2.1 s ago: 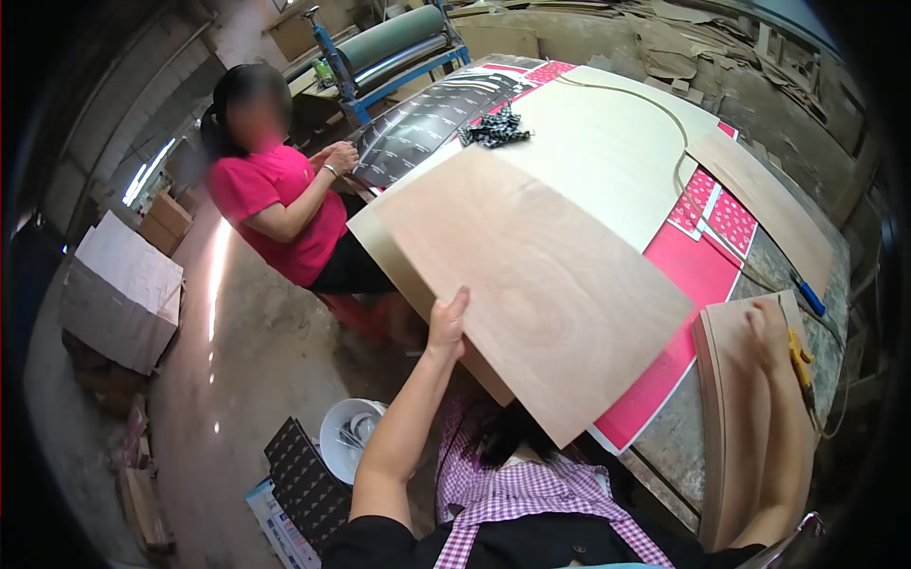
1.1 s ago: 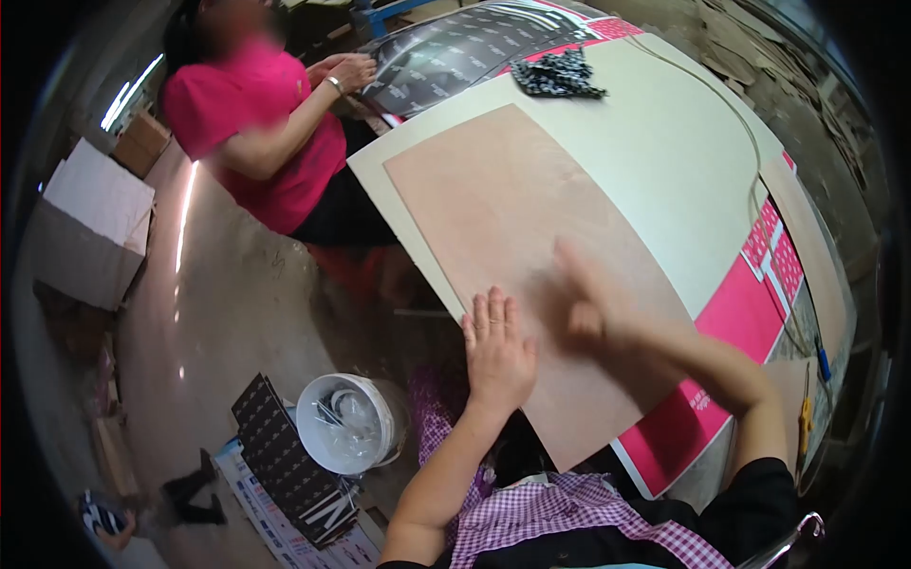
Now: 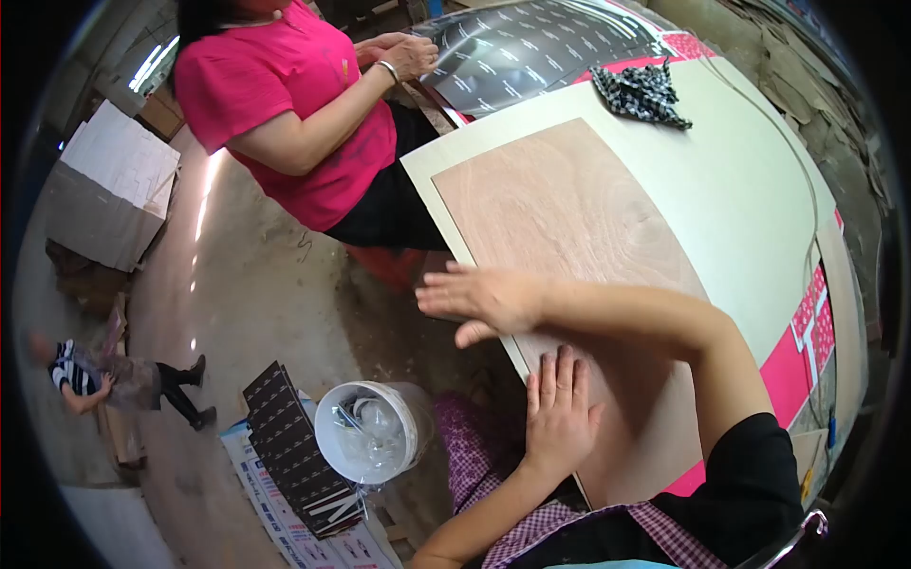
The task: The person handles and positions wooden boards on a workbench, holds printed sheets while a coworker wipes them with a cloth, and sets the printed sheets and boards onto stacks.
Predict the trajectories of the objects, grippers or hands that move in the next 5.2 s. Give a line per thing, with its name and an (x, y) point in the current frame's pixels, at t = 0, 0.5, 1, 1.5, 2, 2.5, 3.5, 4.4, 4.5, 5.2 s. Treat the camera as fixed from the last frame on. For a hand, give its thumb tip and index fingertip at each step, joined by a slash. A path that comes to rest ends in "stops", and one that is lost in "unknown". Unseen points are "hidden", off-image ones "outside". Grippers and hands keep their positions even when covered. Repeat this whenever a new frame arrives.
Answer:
thin plywood board: (587, 277) (626, 356) (647, 381) (652, 367) (646, 354) (617, 347) (620, 329) (603, 318) stops
left hand: (600, 407)/(580, 361) (595, 522)/(586, 495) (613, 527)/(604, 513) (608, 521)/(604, 508) (610, 514)/(608, 503) (607, 511)/(601, 500) (605, 520)/(598, 510) (502, 525)/(478, 512) (501, 527)/(479, 515) (489, 483)/(467, 470)
right hand: (464, 348)/(427, 304) (732, 360)/(735, 339) (739, 436)/(748, 392) (745, 420)/(752, 385) (751, 406)/(752, 389) (750, 400)/(749, 387) (749, 410)/(751, 398) (752, 405)/(751, 391) stops

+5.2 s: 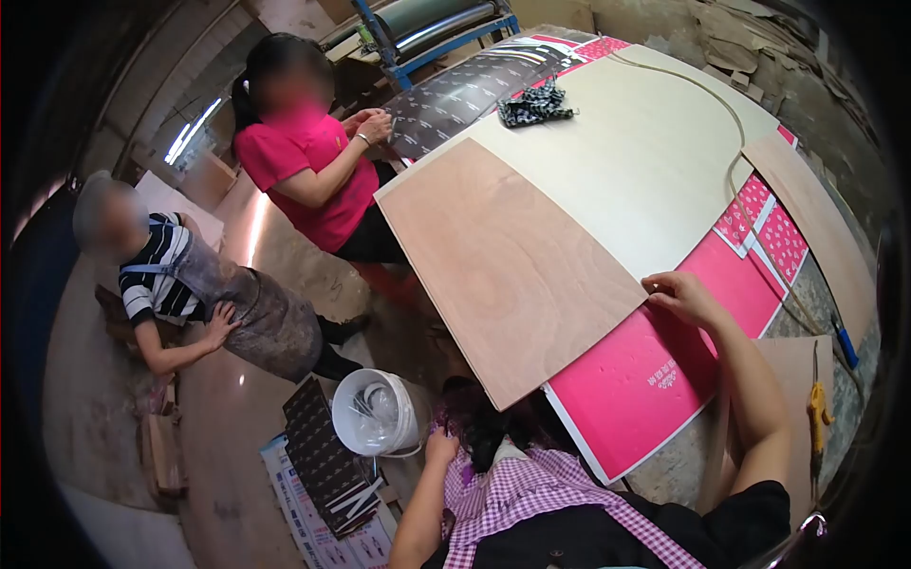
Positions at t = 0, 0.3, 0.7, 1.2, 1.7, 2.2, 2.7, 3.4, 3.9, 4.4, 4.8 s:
left hand: (457, 435)/(442, 427) (454, 436)/(439, 428) (453, 434)/(437, 427) (455, 432)/(437, 425) (455, 431)/(436, 424) (455, 442)/(436, 430) (439, 430)/(430, 441) stops

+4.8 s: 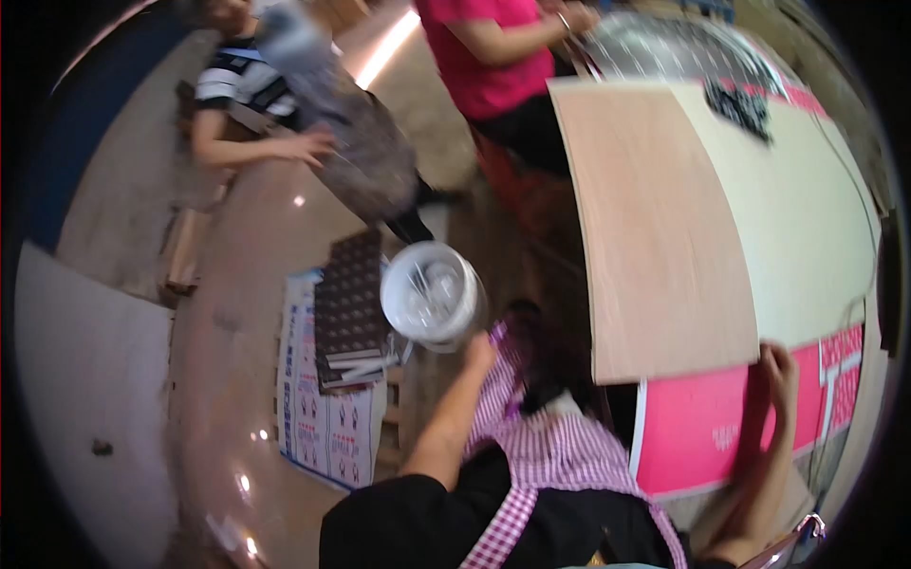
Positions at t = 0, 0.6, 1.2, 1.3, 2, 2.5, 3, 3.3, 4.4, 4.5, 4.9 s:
small black device with cable: hidden hidden hidden hidden (570, 376) (569, 376) (548, 432) (548, 436) (534, 427) stops
left hand: (494, 342)/(487, 340) (486, 342)/(483, 338) (489, 347)/(476, 326) (503, 343)/(493, 318) (542, 370)/(547, 352) (554, 352)/(558, 368) (539, 439)/(550, 426) (543, 454)/(548, 426) (491, 442)/(497, 436) (491, 439)/(498, 432) (518, 400)/(523, 394)
right hand: (767, 350)/(763, 345) (768, 351)/(766, 342) (766, 355)/(766, 342) (769, 351)/(768, 339) (602, 411)/(608, 402) (590, 398)/(596, 393) (603, 406)/(595, 400) (595, 414)/(591, 412) (586, 454)/(578, 444) (571, 457)/(564, 450) (588, 444)/(580, 438)

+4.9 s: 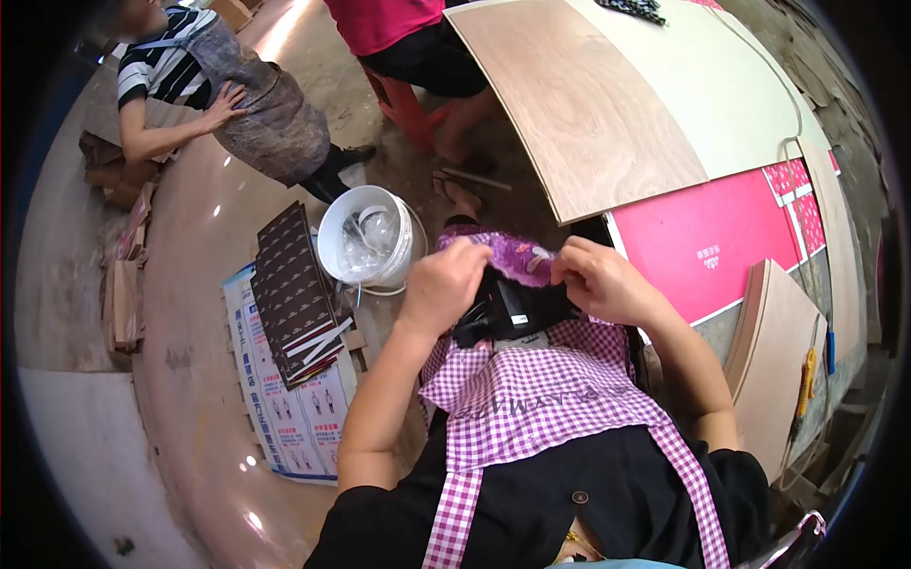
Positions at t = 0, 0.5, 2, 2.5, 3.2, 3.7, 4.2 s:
brown printed sheet with striped edge: hidden hidden outside outside (250, 86) (157, 204) (336, 90)
left hand: (483, 263)/(485, 254) (476, 308)/(478, 301) (483, 337)/(484, 329) (479, 326)/(477, 325) (359, 230)/(361, 226) (253, 296)/(261, 254) (165, 286)/(179, 240)
right hand: (575, 284)/(564, 277) (552, 315)/(550, 313) (489, 292)/(482, 273) (468, 303)/(459, 272) (471, 227)/(472, 207) (415, 264)/(408, 221) (422, 199)/(390, 167)

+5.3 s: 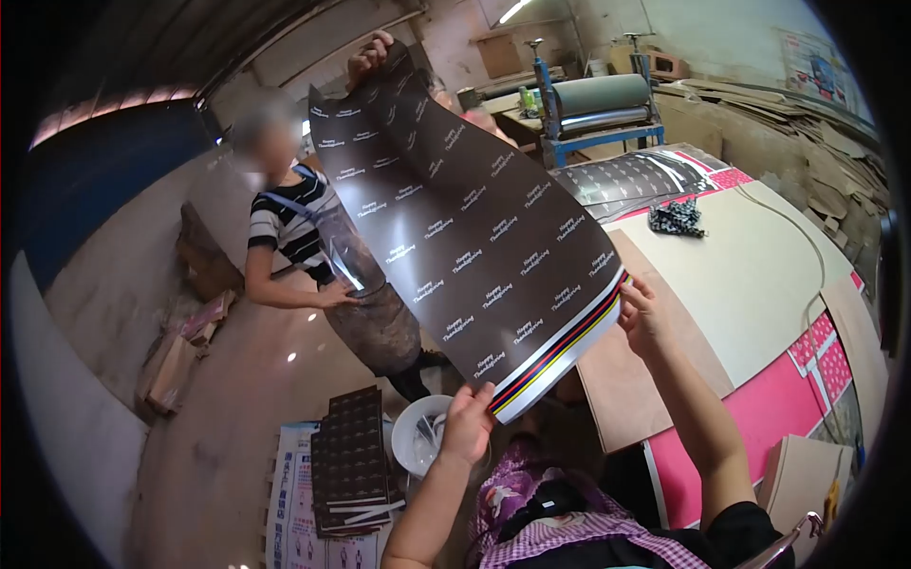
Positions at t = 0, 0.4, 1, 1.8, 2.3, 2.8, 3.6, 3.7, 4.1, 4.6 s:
brown printed sheet with striped edge: (463, 235) (478, 256) (505, 258) (526, 276) (550, 295) (549, 281) (580, 271) (584, 266) (607, 227) (586, 211)
clear plastic backing film: hidden hidden hidden hidden hidden hidden (473, 341) (473, 341) (473, 341) (502, 404)
left hand: (487, 384)/(494, 371) (512, 418)/(519, 414) (527, 441)/(534, 436) (531, 448)/(536, 449) (538, 460)/(540, 460) (539, 465)/(541, 466) (514, 448)/(509, 454) (514, 448)/(503, 457) (508, 420)/(491, 418) (492, 384)/(478, 373)
right hand: (625, 284)/(627, 277) (652, 310)/(651, 319) (683, 335)/(679, 342) (696, 347)/(693, 354) (716, 348)/(714, 356) (727, 348)/(725, 354) (710, 355)/(709, 359) (708, 355)/(706, 359) (673, 363)/(670, 367) (661, 349)/(658, 351)

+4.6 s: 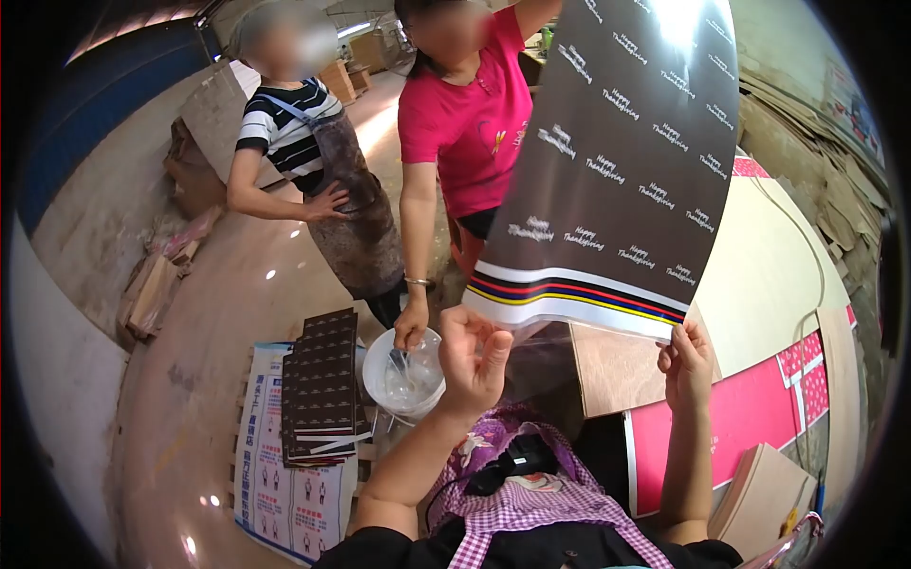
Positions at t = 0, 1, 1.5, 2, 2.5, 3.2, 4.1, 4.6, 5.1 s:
brown printed sheet with striped edge: (626, 156) (602, 198) (586, 214) (633, 230) (703, 263) (694, 288) (679, 267) (599, 263) (622, 255)
clear plastic backing film: (520, 363) (398, 399) (368, 373) (391, 386) (421, 424) (410, 410) (422, 410) (410, 375) (410, 375)
left hand: (508, 335)/(490, 319) (358, 341)/(356, 338) (349, 284)/(346, 281) (349, 292)/(346, 288) (401, 346)/(400, 342) (413, 418)/(410, 395) (409, 395)/(408, 392) (437, 339)/(448, 336) (575, 373)/(580, 364)
right hand: (680, 323)/(676, 325) (701, 306)/(696, 297) (702, 318)/(698, 307) (729, 327)/(724, 317) (743, 314)/(740, 306) (713, 306)/(711, 301) (736, 310)/(738, 300) (694, 306)/(692, 302) (724, 308)/(717, 300)

